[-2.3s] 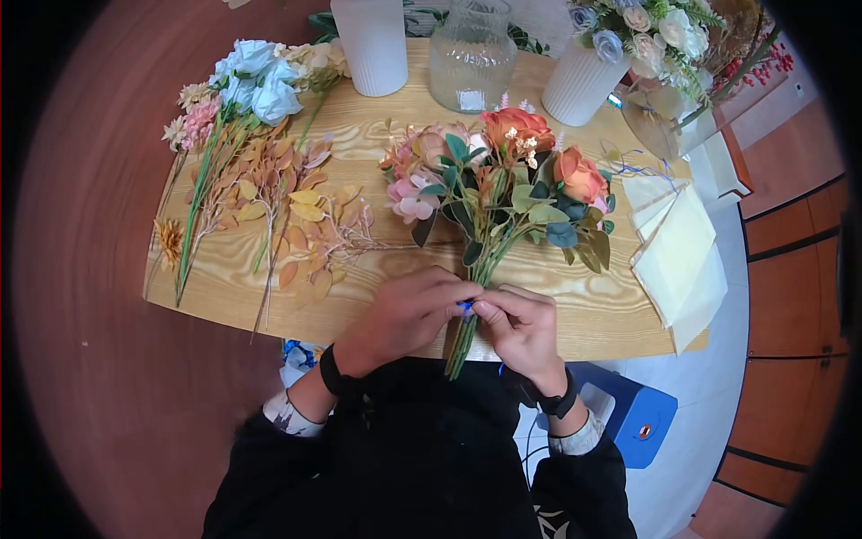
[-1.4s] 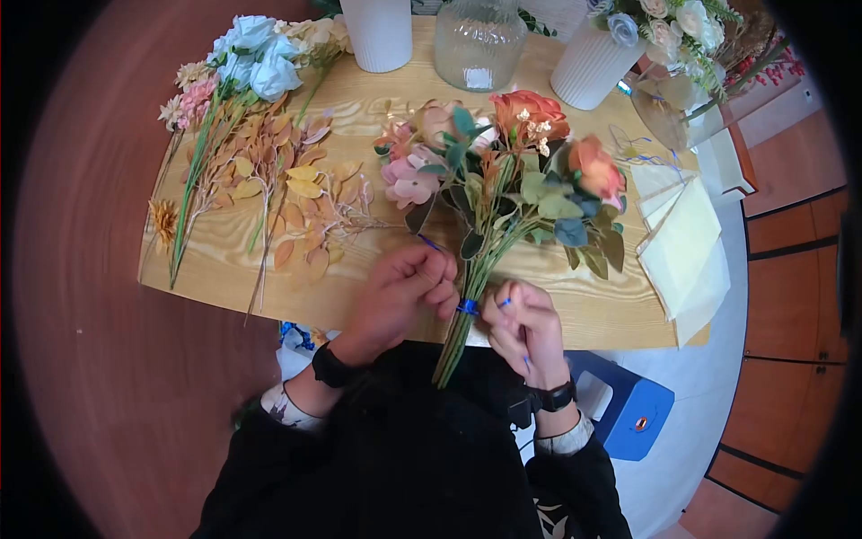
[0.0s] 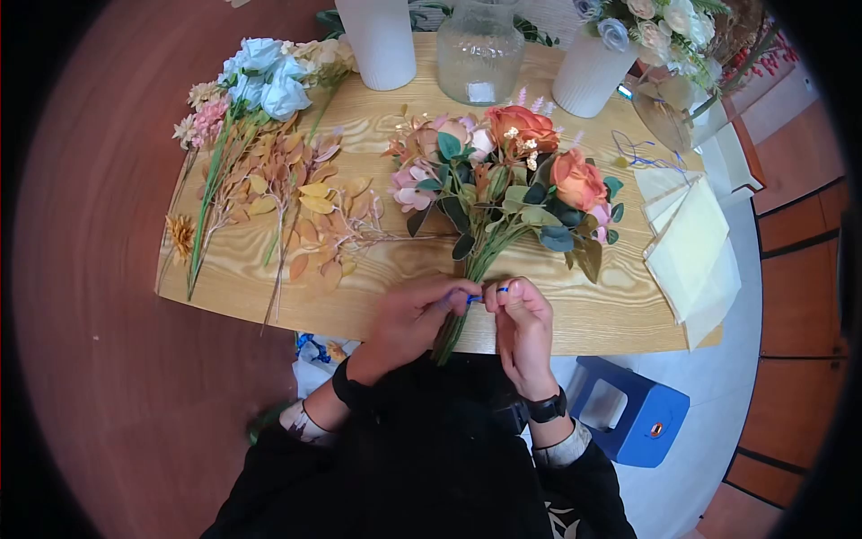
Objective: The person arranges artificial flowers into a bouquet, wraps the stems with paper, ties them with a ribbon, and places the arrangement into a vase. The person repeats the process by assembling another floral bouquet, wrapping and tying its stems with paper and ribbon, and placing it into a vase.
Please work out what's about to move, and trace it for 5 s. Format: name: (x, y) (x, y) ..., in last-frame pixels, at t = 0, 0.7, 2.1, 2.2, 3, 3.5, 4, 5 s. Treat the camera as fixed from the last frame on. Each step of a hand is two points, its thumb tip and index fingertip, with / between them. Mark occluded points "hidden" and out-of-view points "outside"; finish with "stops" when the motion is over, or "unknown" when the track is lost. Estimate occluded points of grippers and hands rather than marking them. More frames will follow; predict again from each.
pink and orange flower bouquet: (504, 205) (500, 207) (500, 208) (500, 208) (493, 203) (493, 205) (500, 213) (352, 203)
blue ribbon: (471, 298) (498, 318) (456, 281) (455, 279) (462, 286) (450, 308) (460, 305) hidden
left hand: (459, 299)/(473, 288) (460, 301)/(463, 289) (454, 296)/(449, 298) (453, 295)/(449, 296) (445, 312)/(449, 298) (445, 301)/(445, 293) (409, 322)/(426, 310) (364, 281)/(361, 271)
right hand: (518, 280)/(502, 302) (507, 312)/(491, 315) (470, 302)/(467, 295) (468, 303)/(465, 298) (460, 298)/(463, 293) (468, 295)/(465, 295) (505, 299)/(503, 301) (683, 311)/(705, 295)

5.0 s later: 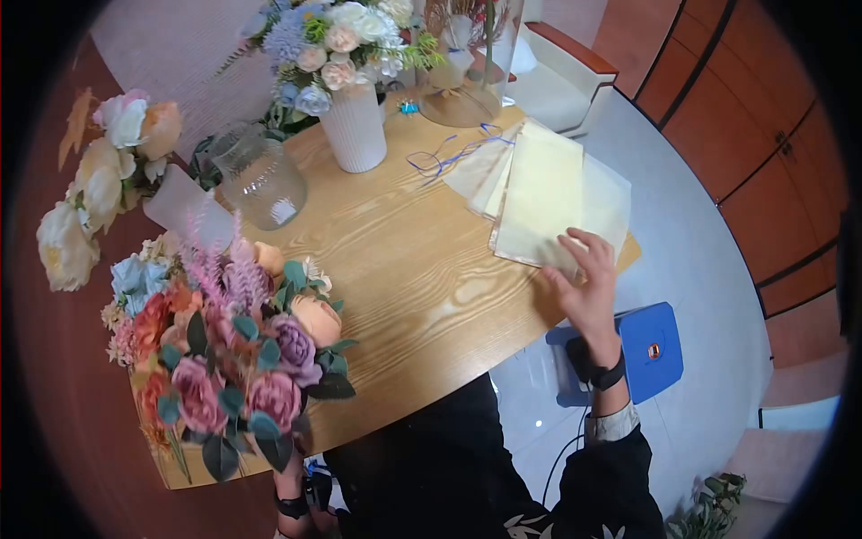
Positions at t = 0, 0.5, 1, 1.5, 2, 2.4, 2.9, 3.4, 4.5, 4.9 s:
pink and orange flower bouquet: (236, 364) (273, 324) (276, 322) (251, 337) (494, 310) (534, 344) (504, 322) (549, 334) (522, 333) (525, 331)
blue ribbon: hidden hidden (263, 390) (320, 386) (408, 374) (440, 386) (432, 370) (462, 376) (446, 370) (451, 371)
pale yellow wrapping paper sheet: (541, 197) (537, 198) (564, 174) (413, 284) (367, 327) (371, 332) (366, 333) (358, 319) (382, 313) (387, 312)
left hand: (277, 414)/(273, 408) (278, 387)/(276, 379) (280, 386)/(279, 379) (263, 406)/(263, 403) (402, 383)/(402, 352) (431, 392)/(439, 367) (418, 381)/(422, 351) (431, 391)/(449, 350) (438, 397)/(435, 349) (439, 400)/(439, 350)
right hand: (553, 272)/(565, 241) (552, 277)/(554, 255) (622, 218)/(615, 211) (480, 356)/(471, 354) (453, 405)/(456, 392) (463, 437)/(454, 431) (455, 408)/(447, 397) (444, 398)/(439, 386) (464, 385)/(455, 384) (467, 383)/(464, 380)

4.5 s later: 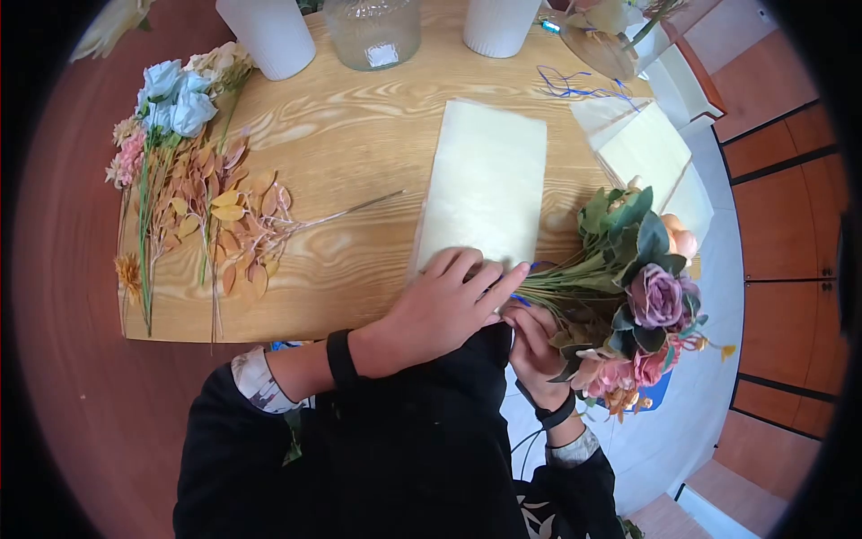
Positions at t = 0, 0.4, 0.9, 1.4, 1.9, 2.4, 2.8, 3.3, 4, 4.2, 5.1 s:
pink and orange flower bouquet: (617, 292) (622, 293) (623, 280) (640, 273) (629, 250) (617, 243) (628, 248) (627, 246) (641, 239) (639, 241) (664, 253)
pale yellow wrapping paper sheet: (482, 202) (492, 203) (495, 201) (476, 205) (457, 203) (449, 196) (480, 199) (421, 205) (420, 186) (410, 193) (492, 198)
left hand: (493, 322)/(521, 268) (494, 326)/(527, 271) (481, 304)/(513, 269) (496, 292)/(480, 288) (478, 276)/(458, 282) (463, 267)/(452, 272) (445, 288)/(457, 258) (436, 285)/(437, 278) (445, 266)/(448, 253) (442, 278)/(446, 265) (470, 266)/(474, 253)
right hand: (520, 320)/(514, 315) (527, 319)/(528, 315) (506, 332)/(507, 318) (531, 286)/(533, 277) (504, 279)/(503, 266) (487, 277)/(485, 261) (502, 267)/(508, 265) (497, 267)/(501, 263) (504, 255)/(505, 251) (510, 258)/(509, 252) (537, 270)/(539, 263)

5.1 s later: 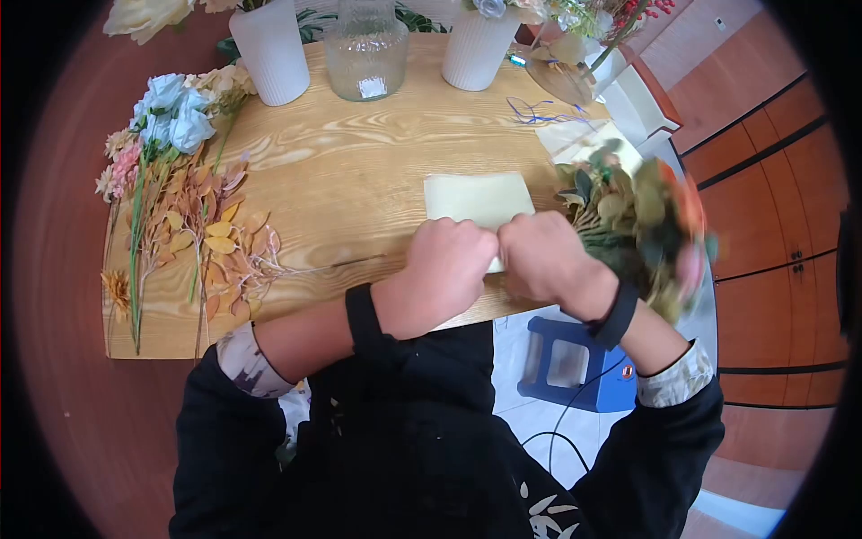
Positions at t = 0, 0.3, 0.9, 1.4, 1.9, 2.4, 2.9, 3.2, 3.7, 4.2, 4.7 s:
pink and orange flower bouquet: (626, 240) (625, 221) (617, 217) (621, 222) (640, 225) (638, 216) (629, 223) (630, 216) (628, 212) (622, 215) (625, 220)
pale yellow wrapping paper sheet: (480, 208) (478, 200) (466, 208) (472, 249) (482, 232) (482, 227) (485, 237) (472, 249) (480, 245) (480, 256) (486, 258)
left hand: (463, 268)/(465, 257) (456, 250)/(456, 241) (454, 257)/(458, 244) (439, 293)/(438, 281) (421, 245)/(444, 199) (440, 258)/(442, 251) (445, 255)/(449, 247) (437, 274)/(438, 272) (446, 266)/(448, 257) (450, 274)/(451, 264) (449, 262)/(449, 254)
right hand: (520, 268)/(521, 262) (520, 242)/(518, 236) (513, 267)/(512, 259) (500, 262)/(503, 258) (533, 243)/(534, 238) (517, 222)/(519, 218) (518, 248)/(519, 248) (507, 244)/(509, 233) (509, 249)/(509, 242) (506, 263)/(508, 256) (518, 272)/(520, 263)

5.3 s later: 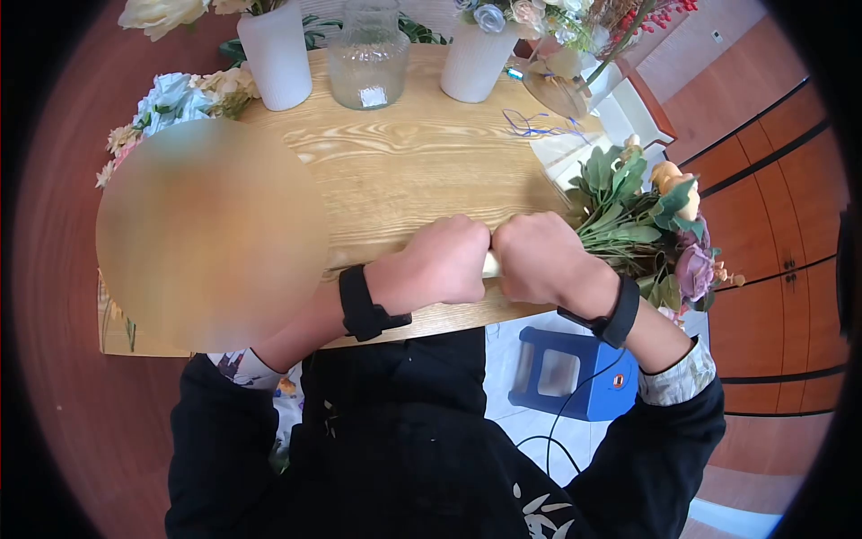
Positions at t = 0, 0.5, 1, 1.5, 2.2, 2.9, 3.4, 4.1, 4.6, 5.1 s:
pink and orange flower bouquet: (628, 232) (635, 236) (637, 239) (634, 246) (608, 237) (609, 227) (597, 235) (609, 245) (601, 239) (599, 241)
pale yellow wrapping paper sheet: (490, 264) (478, 269) (480, 269) (479, 285) (456, 276) (459, 278) (451, 285) (480, 278) (479, 280) (470, 288)
left hand: (456, 285)/(462, 271) (449, 308)/(454, 295) (440, 300)/(443, 290) (432, 318)/(449, 302) (422, 297)/(427, 285) (425, 314)/(436, 302) (428, 306)/(431, 296) (428, 291)/(434, 284) (436, 290)/(440, 283) (438, 322)/(447, 311)
right hand: (518, 270)/(511, 264) (508, 265)/(504, 257) (514, 267)/(513, 261) (510, 291)/(508, 282) (485, 268)/(485, 266) (493, 270)/(492, 264) (480, 285)/(471, 269) (517, 288)/(515, 251) (493, 289)/(508, 278) (503, 290)/(508, 284)

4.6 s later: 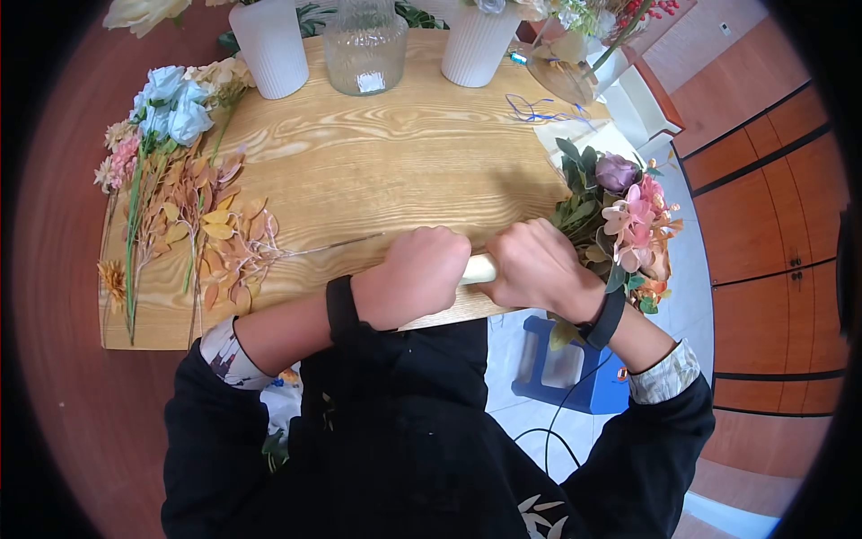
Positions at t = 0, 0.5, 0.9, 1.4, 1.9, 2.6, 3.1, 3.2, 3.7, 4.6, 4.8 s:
left hand: (434, 280)/(438, 272) (435, 313)/(445, 302) (444, 288)/(452, 277) (450, 269)/(451, 258) (453, 276)/(458, 262) (455, 272)/(458, 261) (450, 278)/(452, 259) (455, 272)/(460, 251) (460, 280)/(466, 254) (412, 258)/(414, 236) (455, 277)/(448, 262)
right hand: (492, 279)/(509, 267) (503, 280)/(509, 274) (498, 268)/(506, 261) (502, 269)/(505, 261) (498, 269)/(506, 261) (496, 269)/(502, 262) (490, 276)/(499, 266) (487, 274)/(495, 266) (491, 276)/(494, 264) (504, 274)/(507, 270) (486, 274)/(491, 262)

